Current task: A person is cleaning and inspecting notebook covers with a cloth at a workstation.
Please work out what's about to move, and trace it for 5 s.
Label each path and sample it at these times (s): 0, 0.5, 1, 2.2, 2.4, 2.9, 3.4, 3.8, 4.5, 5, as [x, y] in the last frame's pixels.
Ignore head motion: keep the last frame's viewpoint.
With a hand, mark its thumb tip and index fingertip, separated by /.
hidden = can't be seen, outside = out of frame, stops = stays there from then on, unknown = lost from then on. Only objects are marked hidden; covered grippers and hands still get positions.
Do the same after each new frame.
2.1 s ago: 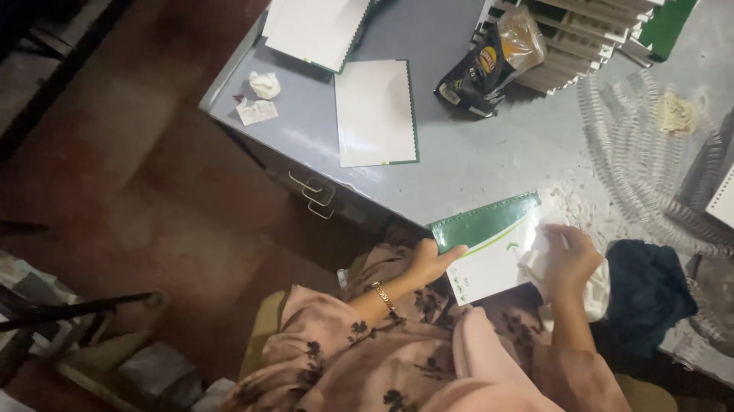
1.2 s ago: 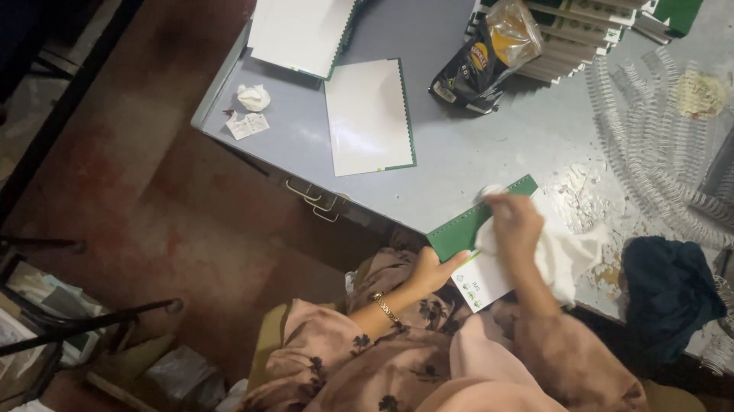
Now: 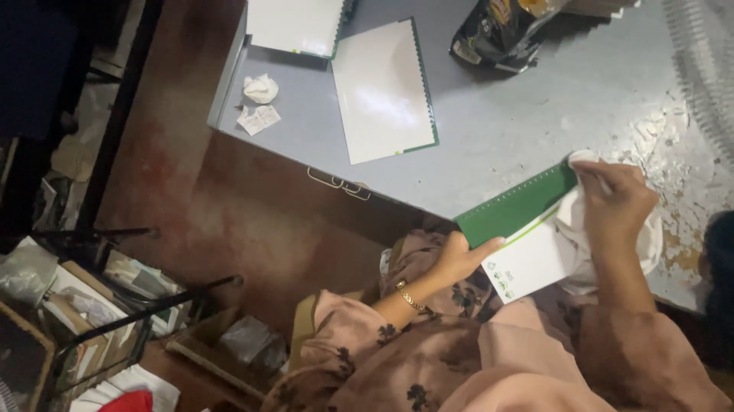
green and white notebook cover: [530, 232] [551, 222] [551, 226] [540, 200] [534, 201] [541, 194] [527, 218] [541, 205] [534, 215] [538, 215]
white cloth: [602, 235] [584, 255] [568, 267] [578, 247] [589, 232] [564, 240] [631, 226] [550, 278] [609, 254] [641, 250]
left hand: [503, 243]/[464, 255] [498, 245]/[498, 237] [462, 200]/[495, 238] [491, 232]/[488, 231] [488, 235]/[485, 231] [488, 240]/[488, 229] [488, 236]/[475, 241] [482, 232]/[482, 231] [490, 231]/[482, 232] [495, 235]/[485, 237]
right hand: [574, 172]/[575, 166] [493, 229]/[485, 227] [481, 250]/[470, 250] [504, 232]/[484, 216] [519, 196]/[502, 179] [502, 219]/[485, 198] [578, 167]/[571, 142] [503, 255]/[493, 224] [550, 212]/[536, 188] [694, 206]/[713, 169]

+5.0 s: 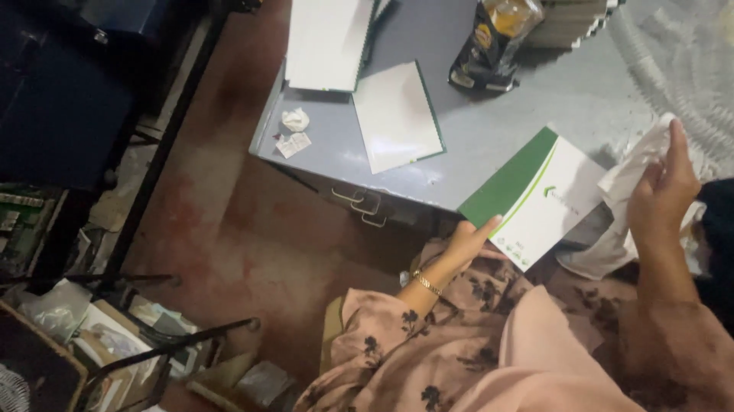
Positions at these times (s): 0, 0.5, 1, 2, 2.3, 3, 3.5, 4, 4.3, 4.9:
green and white notebook cover: [536, 197] [536, 184] [527, 190] [516, 196] [522, 200] [518, 198] [534, 192] [536, 160] [539, 209] [526, 194]
white cloth: [625, 206] [578, 223] [566, 236] [606, 191] [616, 200] [596, 197] [661, 218] [665, 226] stops
left hand: [502, 218]/[494, 224] [475, 203]/[487, 223] [491, 212]/[490, 220] [494, 217]/[488, 222] [495, 219]/[492, 226] [496, 220]/[492, 230] [499, 217]/[506, 228] [496, 219]/[490, 221] [466, 208]/[482, 203] [453, 204]/[467, 195]
right hand: [657, 162]/[661, 129] [516, 215]/[499, 195] [548, 240]/[531, 238] [560, 148]/[554, 124] [570, 173]/[562, 147] [537, 174]/[524, 154] [667, 187]/[675, 152] [678, 198]/[682, 167] [672, 199]/[673, 169] [673, 201]/[673, 172]

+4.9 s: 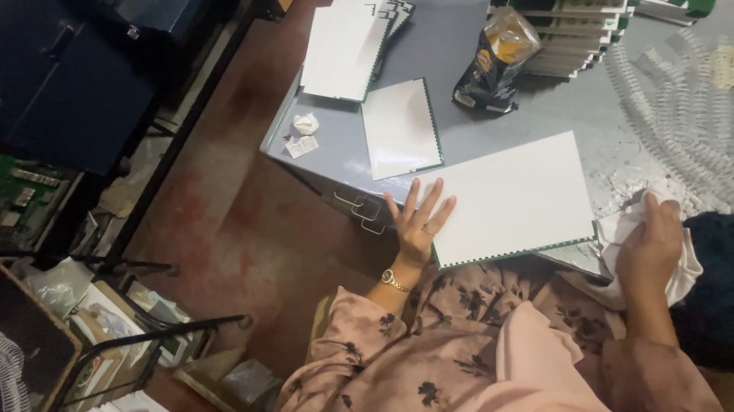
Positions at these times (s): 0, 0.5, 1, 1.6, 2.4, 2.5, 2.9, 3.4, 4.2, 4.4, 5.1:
green and white notebook cover: [507, 200] [412, 138] [329, 53] [338, 64] stops
white cloth: [637, 252] [616, 237] [620, 226] [617, 230] [631, 251] [630, 250] [627, 251] [629, 251] [536, 225] [528, 221] [516, 238]
white notebook cover with green edge: [401, 128] [401, 128] [401, 128] [401, 128] [406, 181] [407, 178] [357, 168] [417, 197] [466, 201] [463, 198] [461, 196]
left hand: [441, 206]/[454, 197] [394, 176]/[403, 177] [335, 92]/[339, 107] [344, 110]/[327, 91] [385, 207]/[343, 201] [371, 207]/[366, 207] [332, 214]/[330, 206] [370, 231]/[371, 223] [421, 214]/[426, 218] [418, 212]/[423, 223] [416, 209]/[421, 223]
right hand: [647, 224]/[648, 197] [636, 237]/[618, 222] [620, 248]/[615, 221] [617, 244]/[612, 225] [622, 246]/[613, 226] [621, 246]/[610, 227] [621, 247]/[609, 227] [624, 245]/[612, 224] [531, 190]/[527, 168] [468, 207]/[464, 185] [527, 205]/[525, 181]

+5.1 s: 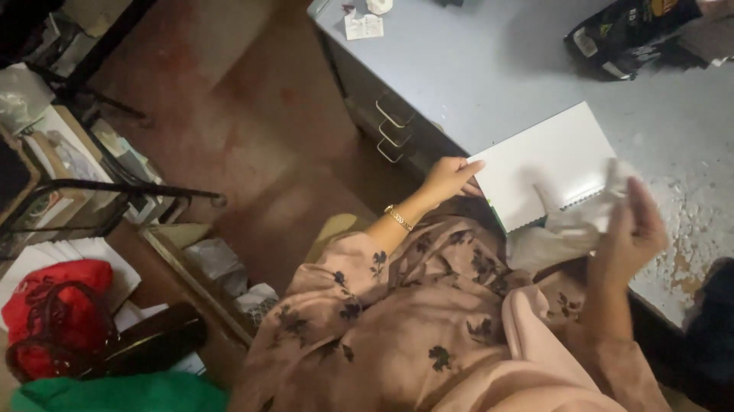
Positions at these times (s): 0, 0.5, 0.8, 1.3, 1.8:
white cloth: [568, 229] [491, 236] [624, 268] [668, 264] [661, 237]
white notebook cover with green edge: [544, 167] [552, 165] [550, 173] [551, 171] [568, 174]
left hand: [483, 161]/[477, 177] [487, 162]/[480, 176] [488, 170]/[481, 178] [491, 183]/[484, 188] [508, 183]/[491, 188]
right hand: [617, 206]/[633, 179] [513, 238]/[503, 218] [702, 243]/[719, 229] outside outside

